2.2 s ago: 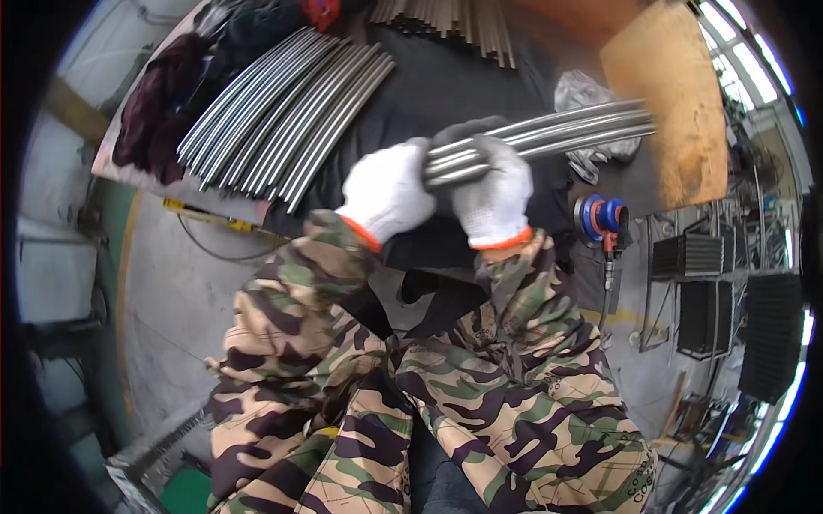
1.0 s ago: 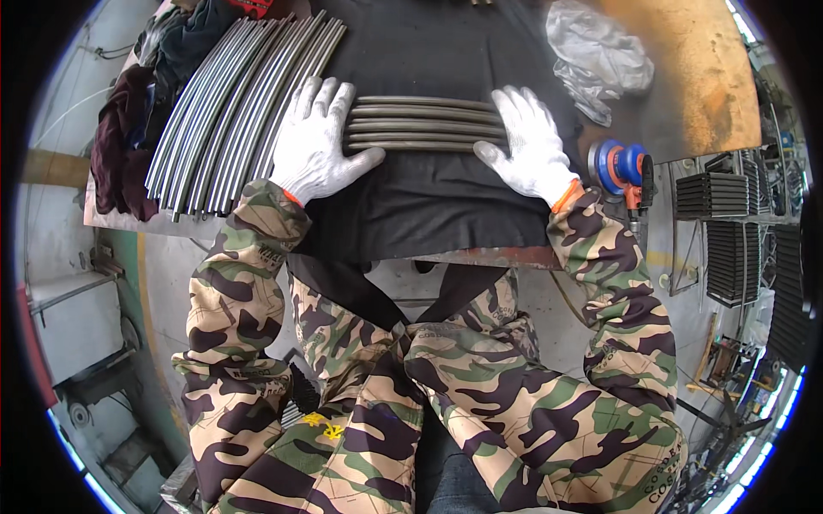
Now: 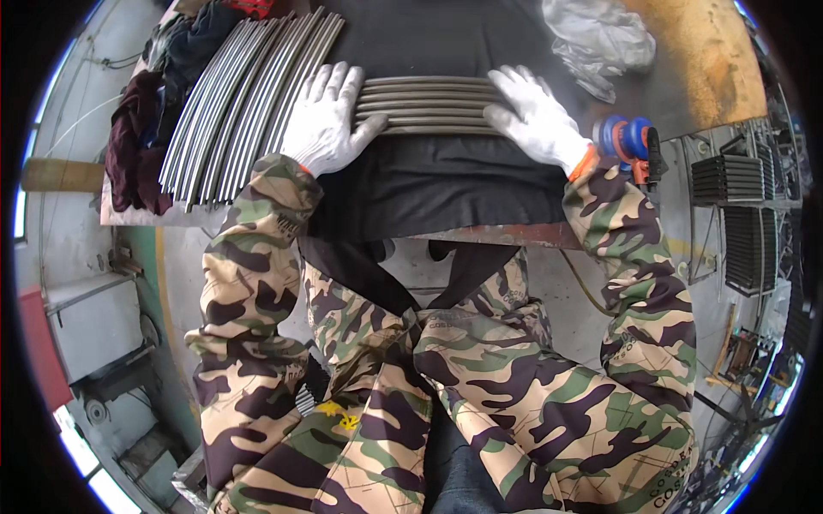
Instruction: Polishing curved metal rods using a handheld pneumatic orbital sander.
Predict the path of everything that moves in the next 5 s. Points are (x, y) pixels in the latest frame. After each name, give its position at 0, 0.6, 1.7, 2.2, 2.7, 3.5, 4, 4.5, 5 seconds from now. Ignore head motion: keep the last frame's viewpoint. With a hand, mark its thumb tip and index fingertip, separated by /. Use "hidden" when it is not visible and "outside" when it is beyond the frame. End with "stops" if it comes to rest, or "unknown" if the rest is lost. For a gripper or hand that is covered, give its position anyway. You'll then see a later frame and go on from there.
bunch of curved metal rods: (424, 105) (420, 110) hidden (424, 111) (425, 108) (428, 111) (432, 113) (432, 120) (427, 118)
blue and orange pneumatic orbital sander: (625, 139) (625, 147) (518, 96) (515, 94) (513, 108) (512, 97) (516, 114) (513, 113) (501, 103)
left hand: (377, 117)/(354, 68) (440, 106)/(412, 61) unknown
right hand: (485, 116)/(495, 74) (622, 138)/(634, 107) (521, 81)/(529, 60) (515, 66)/(524, 56) (505, 84)/(513, 70) (508, 67)/(517, 54) (512, 93)/(524, 78) (508, 96)/(518, 82) (500, 83)/(510, 69)

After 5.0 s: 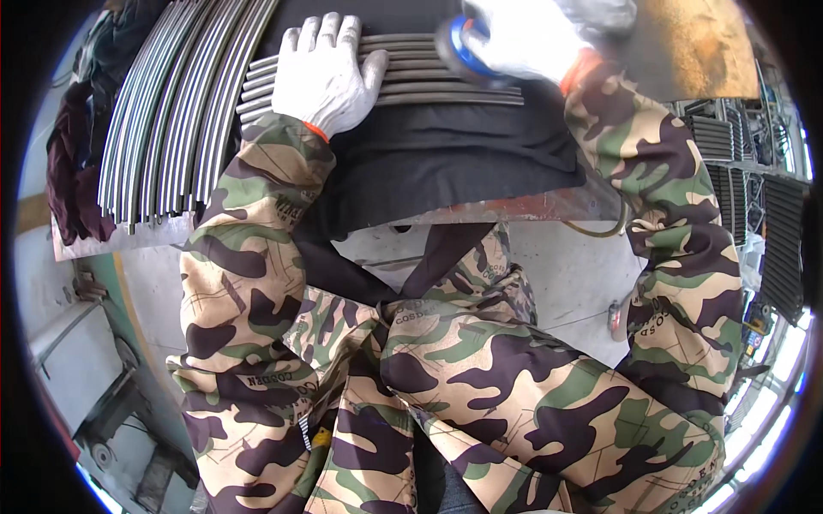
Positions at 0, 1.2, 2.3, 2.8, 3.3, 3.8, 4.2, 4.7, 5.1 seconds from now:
bunch of curved metal rods: (379, 71) (377, 71) (380, 66) (374, 64) (376, 63) (371, 62) (375, 55) (368, 47) (374, 44)
blue and orange pneumatic orbital sander: (473, 49) (456, 47) (431, 44) (427, 41) (442, 66) (424, 51) (470, 51) (464, 30) (469, 49)
left hand: (376, 50)/(353, 14) (382, 39)/(351, 9) (358, 39)/(351, 15) (347, 32)/(339, 15) (347, 33)/(337, 17) (337, 31)/(329, 16) (338, 27)/(330, 11) (325, 20)/(315, 2) (335, 14)/outside
right hand: (469, 27)/(481, 11) (450, 27)/(457, 8) (427, 17)/(440, 3) (423, 15)/outside (441, 43)/(449, 26) (420, 26)/(427, 11) (475, 24)/(482, 7) (463, 5)/outside (471, 24)/(477, 5)

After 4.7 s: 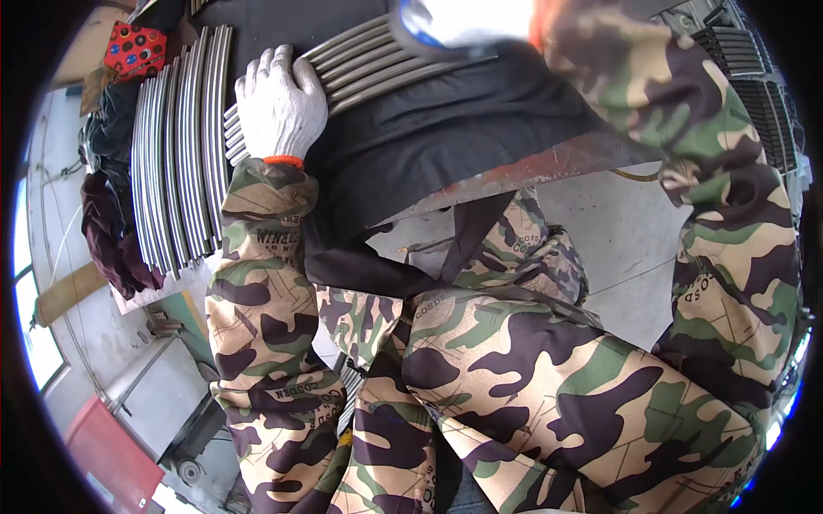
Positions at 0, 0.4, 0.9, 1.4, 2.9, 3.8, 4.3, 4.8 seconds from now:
bunch of curved metal rods: (350, 69) (355, 63) (355, 59) (353, 60) (348, 56) (344, 61) (330, 65) (350, 60)
blue and orange pneumatic orbital sander: (427, 24) (438, 42) (401, 27) (414, 19) (396, 21) (374, 34) (335, 65) (371, 38)
left hand: (298, 60)/(284, 45) (305, 50)/(292, 37) (304, 42)/(291, 35) (344, 45)/(329, 26) (317, 43)/(304, 37) (303, 36)/(294, 28) (255, 46)/(254, 38) (254, 32)/(279, 17)
right hand: (413, 1)/outside (428, 18)/outside (389, 9)/outside outside outside (351, 10)/outside (315, 44)/(314, 23) (353, 9)/outside

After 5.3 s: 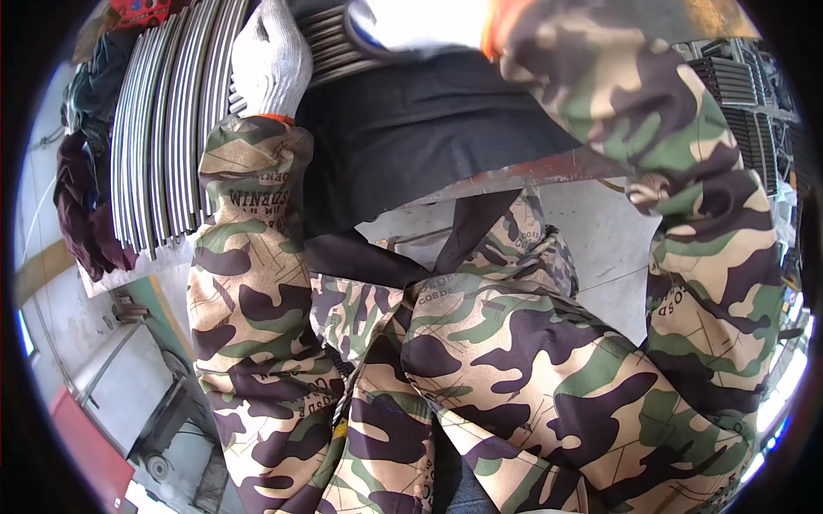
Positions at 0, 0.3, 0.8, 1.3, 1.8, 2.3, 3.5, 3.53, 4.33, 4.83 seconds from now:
bunch of curved metal rods: (358, 36) (363, 33) (367, 33) (368, 35) (371, 32) (375, 33) (374, 38) (373, 37) (376, 45) (377, 46)
blue and orange pneumatic orbital sander: (378, 28) (425, 12) (470, 18) (462, 18) (441, 0) (444, 10) outside outside (476, 12) (460, 3)
left hand: (270, 2)/outside outside outside (323, 7)/(311, 1) outside outside (350, 28)/(326, 0) (348, 30)/(324, 3) (350, 22)/outside (347, 27)/(316, 5)

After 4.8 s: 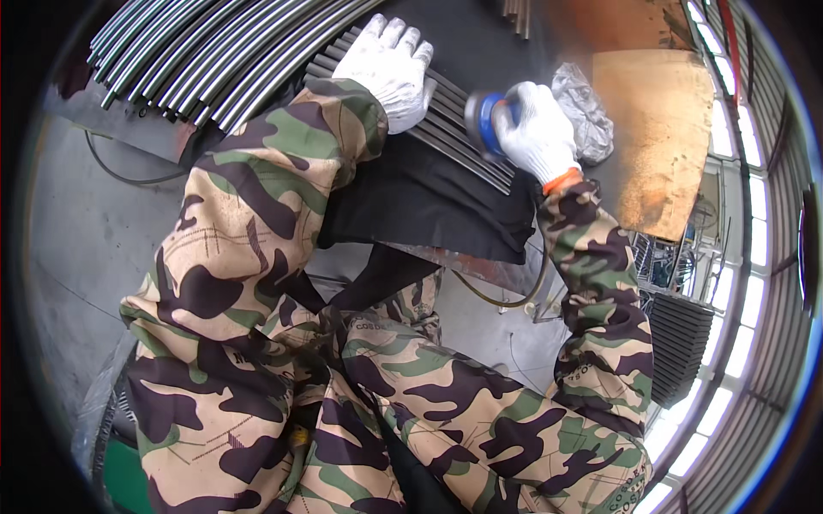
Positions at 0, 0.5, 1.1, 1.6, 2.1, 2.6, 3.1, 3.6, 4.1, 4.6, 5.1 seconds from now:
blue and orange pneumatic orbital sander: (494, 123) (491, 124) (483, 113) (455, 123) (476, 108) (503, 131) (492, 146) (505, 136) (501, 136) (468, 133) (464, 126)
left hand: (420, 75)/(418, 39) (417, 70)/(408, 28) (427, 64)/(422, 25) (414, 64)/(409, 26) (389, 72)/(394, 38) (390, 64)/(402, 29) (371, 69)/(389, 32) (374, 71)/(390, 36) (382, 73)/(397, 40) (389, 79)/(401, 46) (391, 84)/(404, 48)
right hand: (494, 109)/(506, 97) (495, 106)/(508, 97) (486, 100)/(497, 89) (473, 103)/(485, 89) (488, 88)/(499, 85) (514, 120)/(525, 112) (507, 128)/(518, 118) (514, 125)/(525, 116) (508, 123)/(520, 117) (484, 121)/(495, 113) (473, 109)/(483, 102)

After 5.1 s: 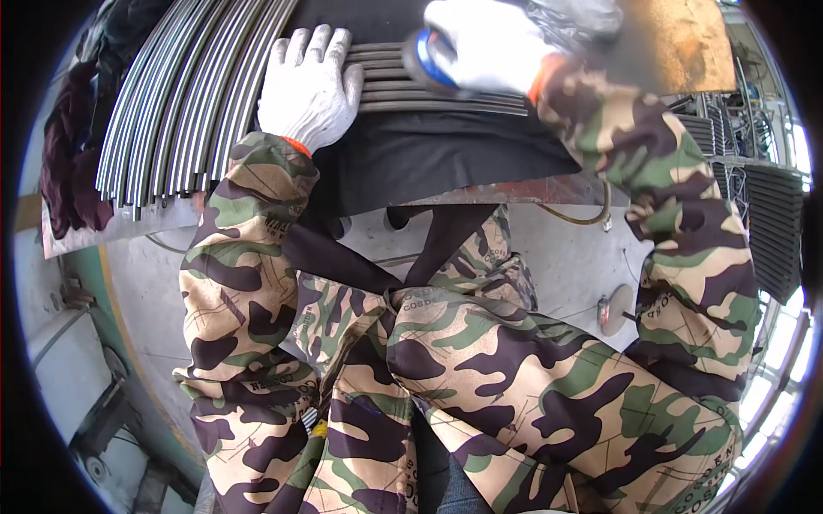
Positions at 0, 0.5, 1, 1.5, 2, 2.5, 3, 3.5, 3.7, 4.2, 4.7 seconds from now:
blue and orange pneumatic orbital sander: (437, 59) (461, 57) (451, 47) (442, 70) (421, 40) (414, 61) (433, 40) (463, 68) (474, 46) (426, 36) (415, 45)
left hand: (347, 64)/(337, 29) (344, 63)/(334, 29) (340, 57)/(331, 25) (342, 54)/(332, 22) (339, 54)/(329, 24) (335, 52)/(326, 22) (333, 46)/(322, 18) (330, 46)/(320, 17) (328, 47)/(317, 15) (331, 54)/(319, 22) (332, 60)/(321, 27)
right hand: (432, 39)/(441, 26) (456, 37)/(467, 24) (448, 29)/(459, 16) (443, 45)/(453, 30) (413, 18)/(419, 4) (413, 33)/(419, 17) (423, 20)/(430, 6) (468, 42)/(476, 26) (474, 26)/(482, 12) (421, 12)/outside (412, 16)/(415, 2)

